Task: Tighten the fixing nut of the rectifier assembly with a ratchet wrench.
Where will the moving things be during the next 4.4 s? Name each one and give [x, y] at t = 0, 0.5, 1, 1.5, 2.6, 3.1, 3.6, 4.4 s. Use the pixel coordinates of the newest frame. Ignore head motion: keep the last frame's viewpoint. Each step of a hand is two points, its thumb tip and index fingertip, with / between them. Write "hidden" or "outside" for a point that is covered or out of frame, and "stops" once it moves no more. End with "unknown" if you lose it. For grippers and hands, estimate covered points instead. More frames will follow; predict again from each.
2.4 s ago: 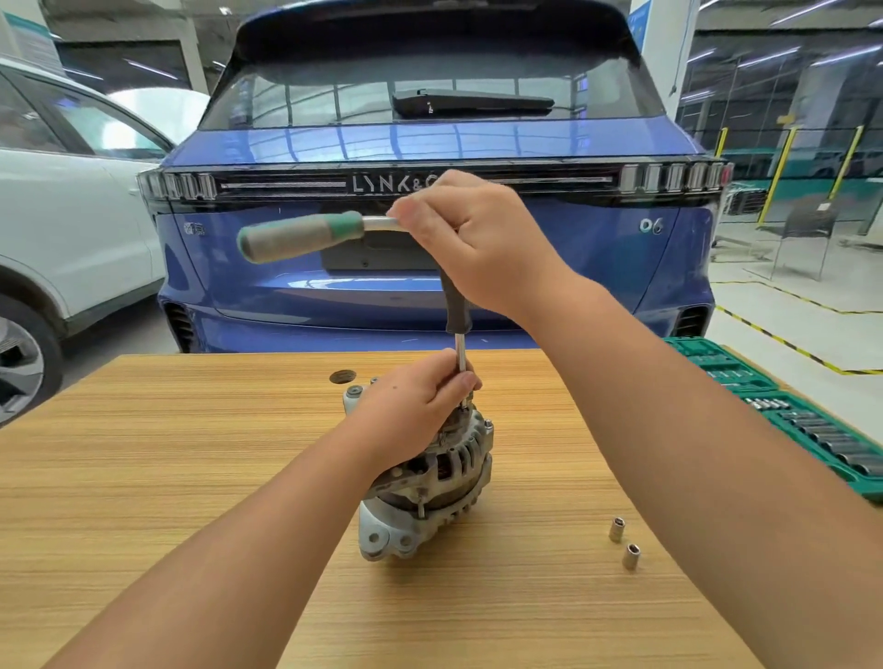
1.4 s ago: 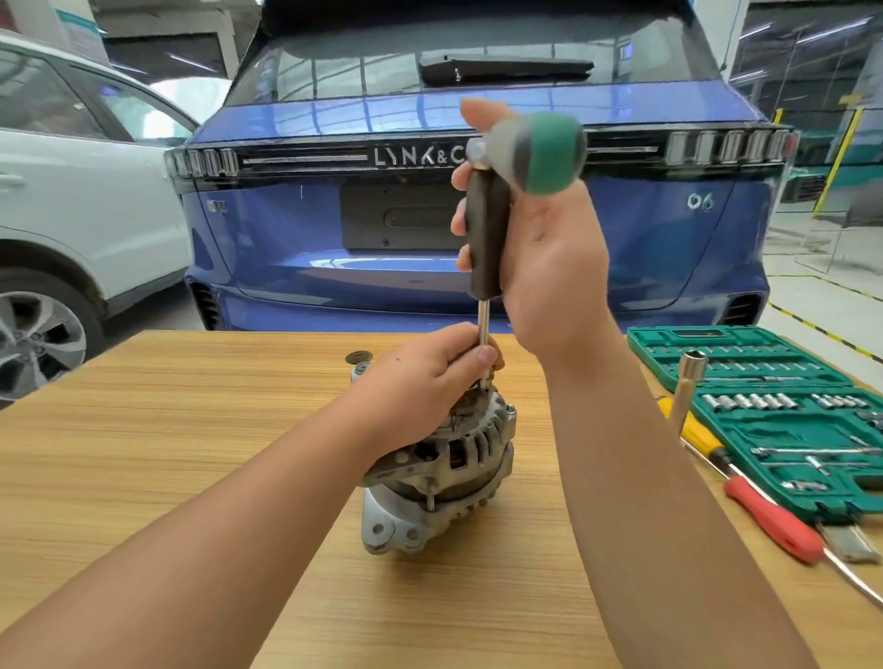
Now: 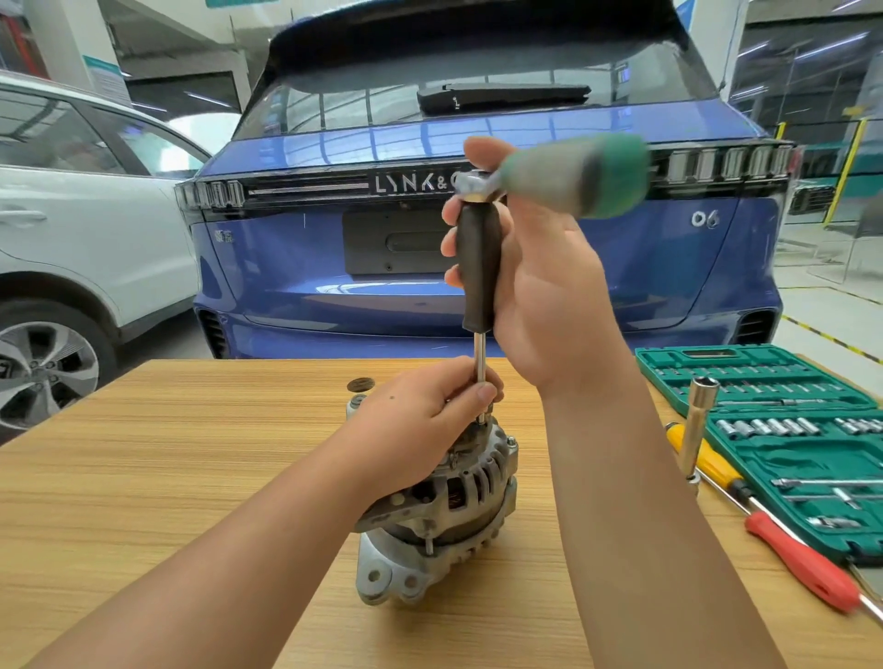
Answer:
ratchet wrench with green-grey handle and black extension driver: [479, 186] [489, 186] [490, 187] [481, 181] [464, 199] [503, 192] [481, 191] [481, 193]
left hand: [486, 383]/[502, 397] [486, 384]/[502, 403] [486, 383]/[503, 393] [492, 385]/[512, 388] [493, 388]/[510, 402] [494, 387]/[513, 386] [488, 386]/[507, 389] [492, 393]/[513, 378]
right hand: [503, 170]/[460, 161] [497, 155]/[455, 175] [476, 200]/[470, 154] [436, 171]/[479, 150] [475, 182]/[488, 166] [522, 183]/[512, 183] [519, 173]/[465, 153] [492, 198]/[485, 186]

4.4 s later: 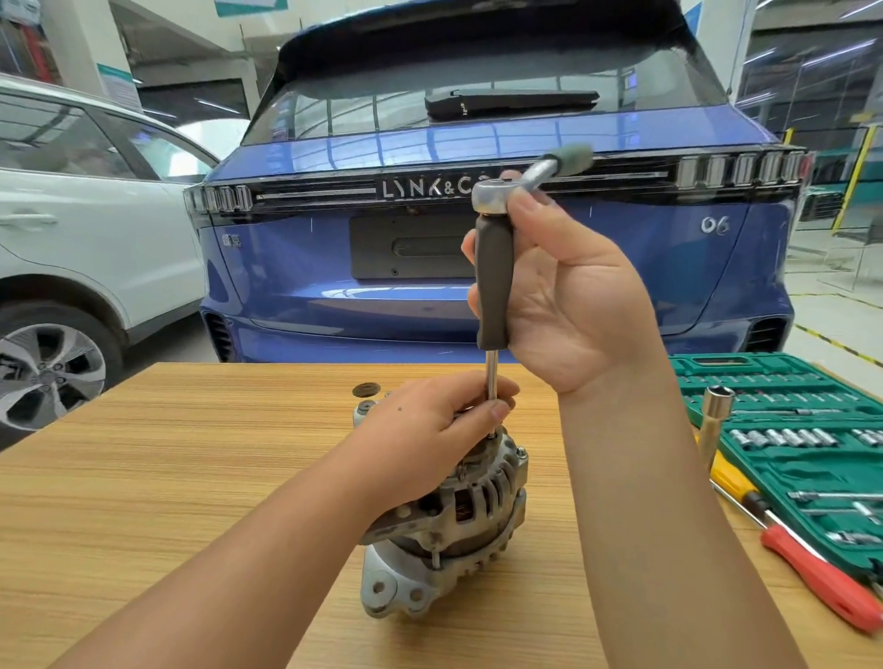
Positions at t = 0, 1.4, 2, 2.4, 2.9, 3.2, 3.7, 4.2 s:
ratchet wrench with green-grey handle and black extension driver: [494, 197] [539, 197] [525, 199] [497, 198] [495, 200] [489, 203] [516, 195] [513, 199]
left hand: [502, 400]/[523, 385] [503, 396]/[524, 389] [507, 401]/[528, 404] [503, 400]/[522, 390] [502, 396]/[521, 390] [504, 399]/[525, 390] [506, 403]/[515, 428] [503, 400]/[493, 438]
right hand: [506, 203]/[498, 190] [496, 206]/[517, 180] [485, 190]/[529, 176] [511, 187]/[473, 199] [490, 218]/[477, 158] [558, 170]/[460, 172] [470, 169]/[530, 185] [462, 179]/[486, 189]

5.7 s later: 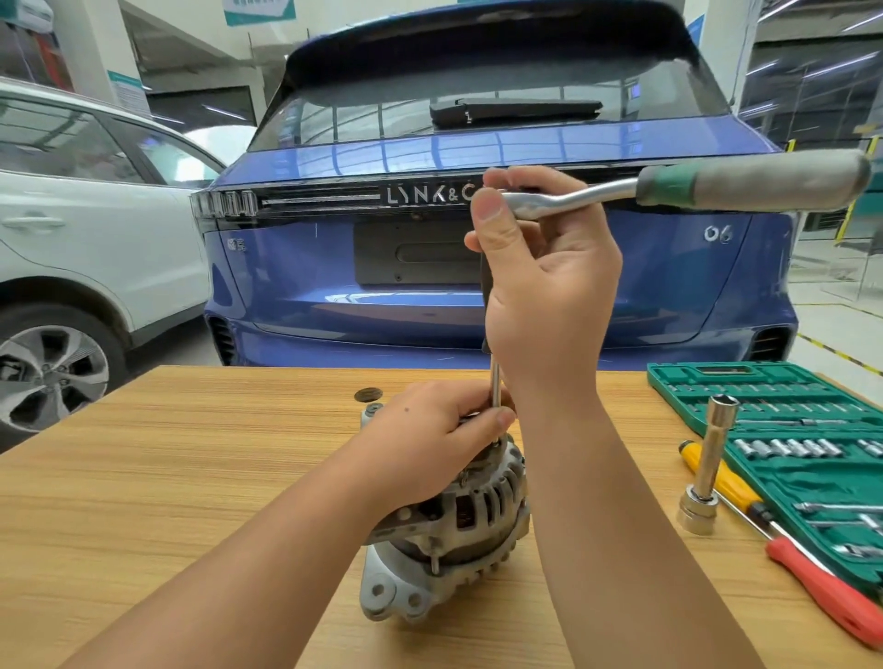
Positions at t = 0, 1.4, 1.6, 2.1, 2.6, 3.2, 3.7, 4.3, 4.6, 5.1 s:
ratchet wrench with green-grey handle and black extension driver: [524, 206] [509, 205] [516, 207] [498, 205] [498, 205] [473, 207] [499, 204] [482, 213] [507, 204] [490, 209]
left hand: [508, 405]/[528, 420] [512, 403]/[530, 407] [512, 405]/[530, 412] [513, 404]/[535, 405] [514, 398]/[528, 395] [509, 395]/[525, 392] [509, 394]/[525, 392] [509, 396]/[524, 398] stops
right hand: [485, 201]/[500, 189] [545, 180]/[494, 207] [529, 179]/[482, 212] [503, 177]/[487, 171] [481, 190]/[500, 210] [444, 196]/[406, 238] [503, 184]/[489, 198] [469, 176]/[458, 203] [481, 231]/[469, 218] [526, 216]/[472, 165]

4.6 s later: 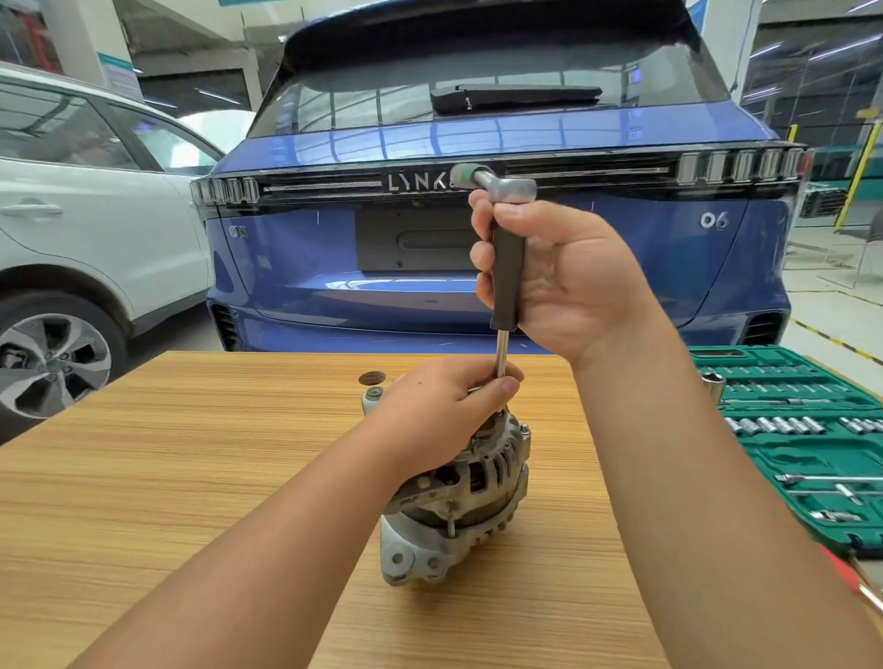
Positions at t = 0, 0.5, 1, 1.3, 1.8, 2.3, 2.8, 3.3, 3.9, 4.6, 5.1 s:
ratchet wrench with green-grey handle and black extension driver: [510, 190] [494, 196] [538, 189] [520, 191] [492, 194] [497, 210] [552, 193] [503, 192] [563, 191] [490, 198] [528, 193]
right hand: [486, 216]/[474, 204] [529, 202]/[478, 154] [494, 203]/[496, 218] [486, 213]/[507, 152] [499, 186]/[495, 195] [486, 212]/[479, 152] [509, 176]/[504, 204] [494, 217]/[488, 156] [514, 186]/[521, 218] [511, 180]/[468, 182] [486, 204]/[511, 148]

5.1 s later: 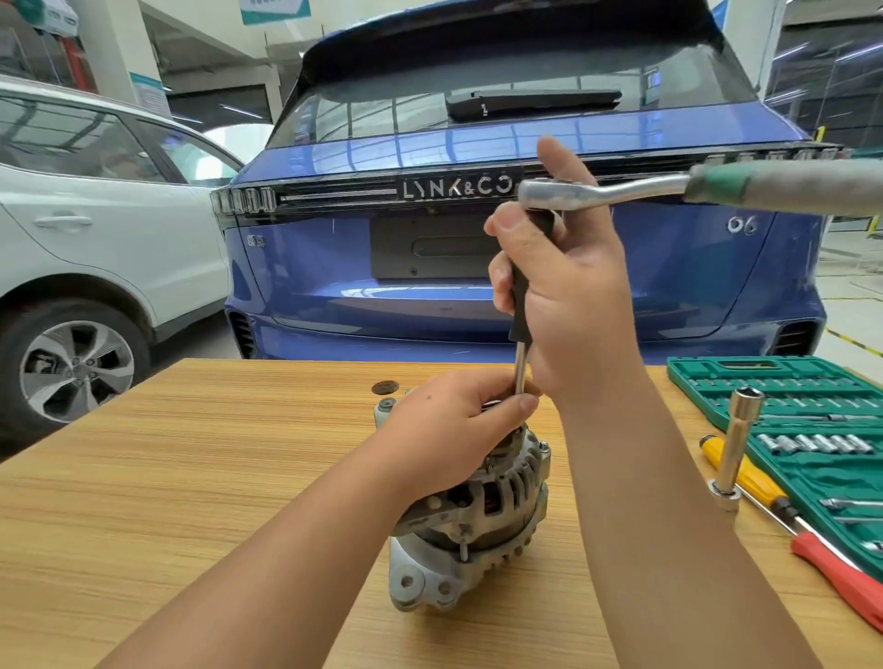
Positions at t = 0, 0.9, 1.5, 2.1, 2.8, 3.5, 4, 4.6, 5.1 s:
ratchet wrench with green-grey handle and black extension driver: [548, 196] [575, 194] [515, 201] [531, 194] [570, 192] [518, 198] [516, 196] [490, 203] [521, 208]
right hand: [503, 208]/[529, 149] [511, 195]/[520, 219] [549, 193]/[496, 165] [484, 218]/[509, 144] [513, 198]/[518, 214] [535, 180]/[500, 186] [485, 225]/[504, 150] [500, 182]/[494, 211] [491, 224]/[505, 148]

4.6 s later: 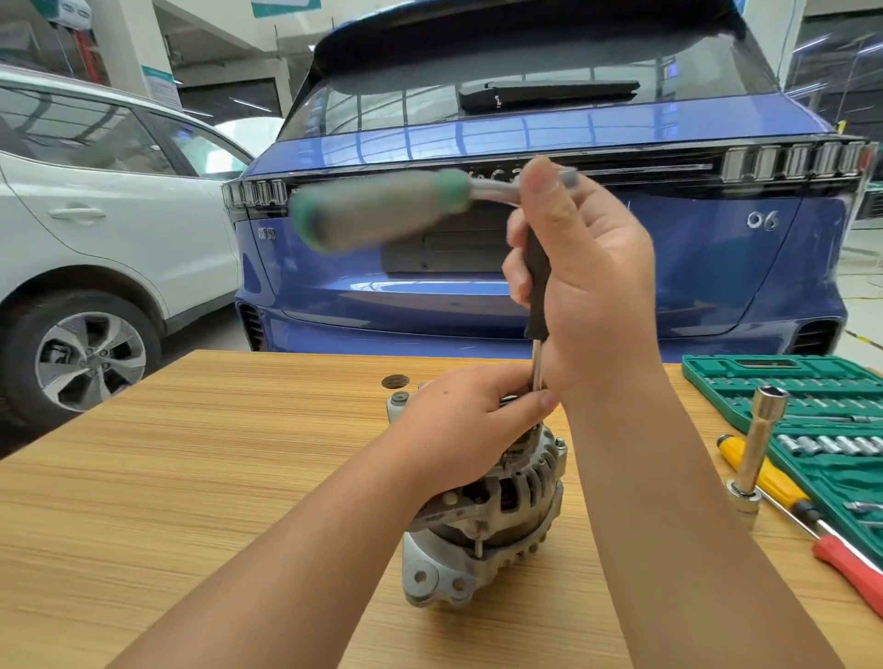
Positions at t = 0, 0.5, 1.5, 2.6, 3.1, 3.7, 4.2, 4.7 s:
ratchet wrench with green-grey handle and black extension driver: [513, 192] [545, 197] [552, 187] [537, 184] [577, 183] [542, 208] [536, 188] [520, 205]
right hand: [526, 169]/[517, 200] [513, 214]/[530, 134] [514, 210]/[534, 138] [510, 220]/[521, 150] [532, 173]/[525, 206] [543, 205]/[517, 142] [515, 217]/[552, 168] [547, 161]/[513, 180]

